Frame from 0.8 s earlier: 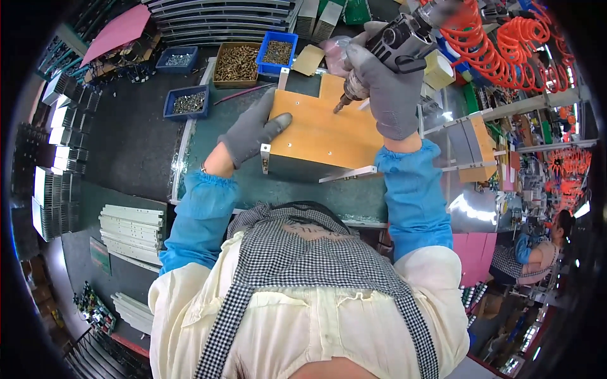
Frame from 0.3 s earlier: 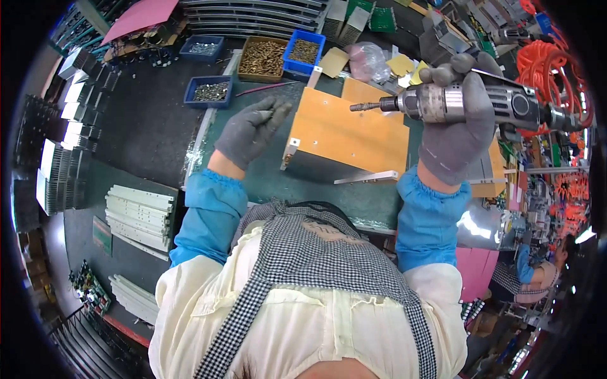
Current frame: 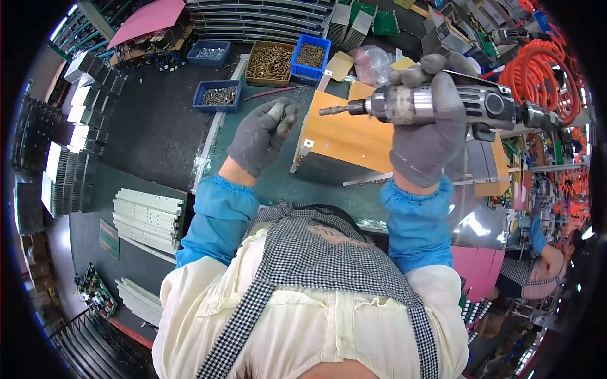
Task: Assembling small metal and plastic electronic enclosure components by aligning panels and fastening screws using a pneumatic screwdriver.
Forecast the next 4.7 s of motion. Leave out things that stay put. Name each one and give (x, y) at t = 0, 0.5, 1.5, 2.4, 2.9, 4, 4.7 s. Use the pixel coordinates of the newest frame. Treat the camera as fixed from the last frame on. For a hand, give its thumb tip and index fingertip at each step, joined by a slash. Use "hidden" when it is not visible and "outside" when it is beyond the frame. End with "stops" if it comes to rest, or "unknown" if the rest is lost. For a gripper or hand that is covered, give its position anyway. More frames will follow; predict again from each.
pneumatic screwdriver: (436, 104) (407, 100) (401, 103) (396, 114) (381, 99) (403, 89) (393, 65)
left hand: (267, 115)/(289, 106) (282, 118)/(293, 106) (292, 121)/(300, 117) (293, 117)/(302, 122) (296, 117)/(305, 123) (310, 137)/(310, 105) (293, 107)/(300, 102)
right hand: (442, 81)/(456, 54) (402, 75)/(419, 50) (399, 77)/(410, 62) (355, 105)/(378, 75) (347, 88)/(368, 65) (394, 65)/(412, 37) (373, 44)/(400, 34)

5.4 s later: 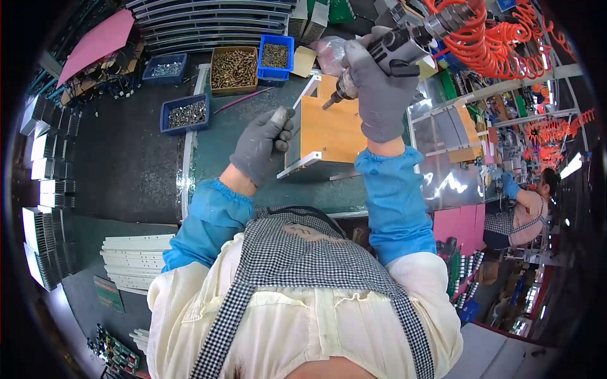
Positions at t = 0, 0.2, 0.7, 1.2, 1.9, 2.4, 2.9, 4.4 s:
pneumatic screwdriver: (379, 60) (384, 59) (387, 67) (380, 58) (409, 83) (446, 122) (436, 133) (459, 140)
left hand: (280, 111)/(291, 112) (284, 112)/(295, 112) (288, 111)/(297, 111) (307, 113)/(304, 112) (296, 97)/(307, 112) (314, 126)/(297, 101) (311, 129)/(296, 106) (174, 109)/(172, 103)
right hand: (352, 45)/(368, 40) (364, 41)/(377, 32) (364, 49)/(386, 33) (355, 45)/(373, 31) (415, 56)/(425, 40) (440, 101)/(448, 84) (419, 116)/(439, 101) (451, 125)/(458, 121)

